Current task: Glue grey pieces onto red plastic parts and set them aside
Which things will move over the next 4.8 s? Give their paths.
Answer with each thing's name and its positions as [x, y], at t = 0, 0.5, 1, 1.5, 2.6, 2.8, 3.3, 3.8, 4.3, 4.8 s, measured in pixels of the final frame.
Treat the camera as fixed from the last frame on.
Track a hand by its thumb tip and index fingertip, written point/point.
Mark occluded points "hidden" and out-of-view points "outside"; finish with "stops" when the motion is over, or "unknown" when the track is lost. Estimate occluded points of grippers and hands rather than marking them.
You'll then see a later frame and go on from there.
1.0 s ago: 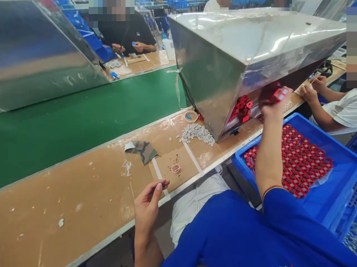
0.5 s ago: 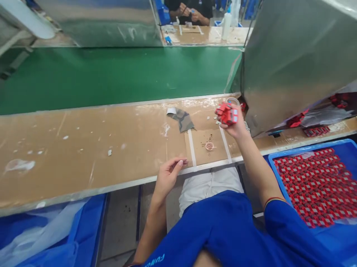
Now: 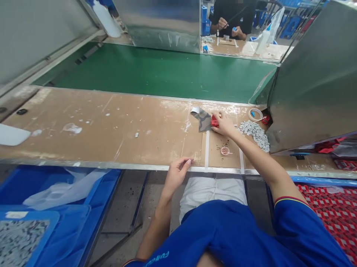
red plastic part: [215, 122] [223, 129] [228, 166] [218, 164] [218, 163] [217, 163] [217, 163] [217, 164] stops
thin white glue stick: [228, 152] [228, 152] [227, 151] [227, 151] [224, 160] [224, 160] [227, 152] stops
small grey piece: hidden hidden hidden hidden hidden hidden hidden [242, 135] [246, 147] [223, 162]
left hand: [192, 160]/[194, 161] [204, 160]/[206, 155] [231, 175]/[234, 159] [221, 171]/[219, 160] [222, 167]/[219, 161] [221, 167]/[219, 161] [220, 167]/[218, 160] [219, 167]/[221, 157] [218, 168]/[220, 157] [218, 170]/[220, 160]
right hand: [212, 128]/[212, 115] [219, 124]/[214, 126] [228, 155]/[221, 153] [229, 150]/[227, 150] [227, 160]/[227, 161] [228, 160]/[229, 161] [234, 144]/[233, 142] [243, 137]/[242, 137] [245, 147]/[244, 146] [224, 162]/[222, 161]

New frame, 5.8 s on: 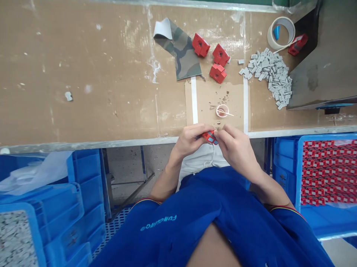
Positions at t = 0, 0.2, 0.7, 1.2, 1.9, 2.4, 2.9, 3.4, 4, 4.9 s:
red plastic part: [210, 137] [211, 137] [212, 139] [211, 138] [208, 130] [206, 129] [207, 129] [207, 129] [206, 127] [205, 125]
small grey piece: [214, 134] [216, 135] [217, 136] [216, 137] [213, 132] [212, 131] [212, 131] [212, 132] [212, 130] [210, 128]
left hand: [213, 138]/[217, 132] [214, 141]/[217, 131] [214, 138]/[218, 133] [212, 139]/[216, 133] [213, 140]/[213, 126] [214, 139]/[211, 123] [214, 139]/[212, 124] [213, 139]/[213, 125] [212, 138]/[212, 121] [212, 139]/[210, 120]
right hand: [217, 134]/[215, 141] [219, 135]/[216, 137] [220, 138]/[220, 144] [218, 137]/[215, 141] [215, 133]/[212, 135] [215, 131]/[211, 130] [214, 132]/[215, 134] [214, 133]/[216, 136] [213, 130]/[216, 134] [213, 127]/[210, 129]

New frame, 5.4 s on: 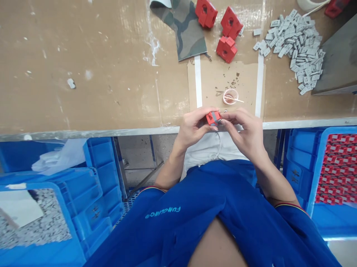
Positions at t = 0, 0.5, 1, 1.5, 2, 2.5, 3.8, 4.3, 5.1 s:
red plastic part: [213, 117] [212, 118] [214, 120] [212, 119] [212, 121] [211, 121] [265, 144] outside hidden
red plastic part: [226, 49] [226, 49] [226, 49] [226, 49] [226, 49] [226, 49] [226, 49] [226, 49] [201, 82]
left hand: [220, 132]/[219, 111] [218, 129]/[220, 114] [219, 135]/[221, 115] [216, 135]/[217, 115] [213, 129]/[218, 113] [211, 131]/[215, 116] [256, 148]/[262, 139] [192, 95]/[195, 89] [196, 79]/[206, 66]
right hand: [222, 121]/[218, 121] [217, 121]/[216, 123] [221, 127]/[217, 127] [218, 126]/[219, 129] [219, 126]/[221, 133] [217, 129]/[219, 132] [261, 153]/[260, 136] outside [289, 111]/[293, 89]

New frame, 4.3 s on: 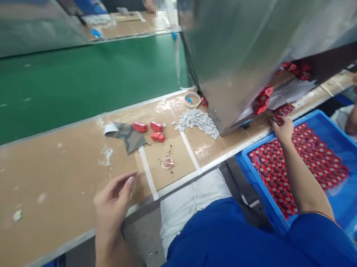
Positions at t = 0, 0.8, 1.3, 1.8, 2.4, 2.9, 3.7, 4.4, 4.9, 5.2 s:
red plastic part: [158, 137] [134, 171] [153, 188] [161, 182] [160, 182] [159, 183] [157, 185] [157, 190] stops
thin white glue stick: [170, 164] [170, 164] [168, 159] [168, 169] [166, 171] [170, 166] stops
small grey piece: hidden hidden hidden hidden hidden hidden [191, 123] [154, 188] [160, 185] [160, 187]
left hand: [136, 178]/[136, 173] [123, 176]/[138, 158] [157, 194]/[157, 180] [164, 185]/[162, 177] [163, 186]/[162, 177] [161, 186]/[161, 178] [160, 189]/[160, 180] [159, 193]/[161, 179] [163, 191]/[163, 180] [162, 191]/[164, 182]
right hand: [271, 117]/[272, 118] [196, 161]/[194, 147] [168, 160]/[169, 160] [169, 168]/[172, 166] [167, 172]/[166, 172] [180, 136]/[178, 136] [193, 126]/[192, 130] [156, 187]/[157, 189] [161, 185]/[165, 191] [161, 187]/[162, 192]

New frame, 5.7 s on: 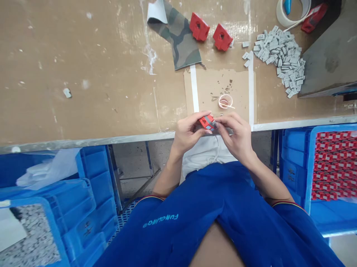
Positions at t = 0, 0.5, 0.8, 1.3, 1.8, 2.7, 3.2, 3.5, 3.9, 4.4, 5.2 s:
red plastic part: [208, 122] [207, 121] [205, 121] [205, 120] [204, 120] [205, 123] [212, 143] [248, 155] outside hidden hidden
red plastic part: [222, 38] [222, 38] [222, 38] [222, 38] [222, 38] [222, 38] [222, 38] [222, 38] [223, 42] [212, 47] [207, 120]
red plastic part: [199, 27] [199, 27] [199, 27] [199, 27] [199, 27] [199, 27] [199, 27] [199, 27] [199, 27] [210, 18] [207, 20]
thin white glue stick: [228, 106] [228, 106] [228, 106] [228, 106] [228, 106] [228, 106] [228, 106] [228, 106] [228, 106] [228, 106] [234, 95]
left hand: [213, 134]/[211, 113] [209, 131]/[212, 116] [207, 131]/[210, 114] [205, 131]/[210, 113] [205, 129]/[211, 115] [204, 132]/[210, 117] [211, 155]/[215, 130] [245, 171]/[251, 137] [227, 53]/[229, 36] [217, 54]/[214, 31] [214, 125]/[211, 113]
right hand: [219, 123]/[213, 122] [215, 127]/[214, 131] [213, 126]/[212, 131] [212, 128]/[211, 131] [210, 125]/[212, 132] [212, 130]/[212, 135] [222, 153]/[219, 152] [262, 164]/[259, 168] outside unknown

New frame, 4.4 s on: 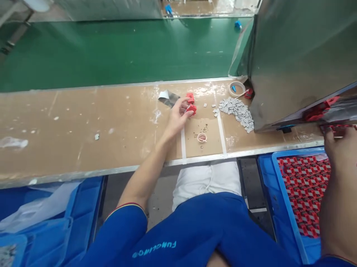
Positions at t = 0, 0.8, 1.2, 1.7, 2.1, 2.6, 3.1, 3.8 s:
red plastic part: [191, 109] [189, 151] [191, 151] [191, 151] [191, 151] [188, 151] [184, 153] [188, 155]
thin white glue stick: [204, 139] [205, 134] [207, 136] [197, 146] [203, 142] [204, 138] stops
small grey piece: hidden hidden hidden hidden hidden [215, 117] [214, 116] [191, 151]
left hand: [194, 112]/[192, 103] [194, 155]/[193, 146] [195, 155]/[193, 148] [196, 154]/[193, 149] [195, 154]/[193, 149] [191, 154]/[192, 144] [187, 155]/[189, 146] [190, 158]/[192, 148]

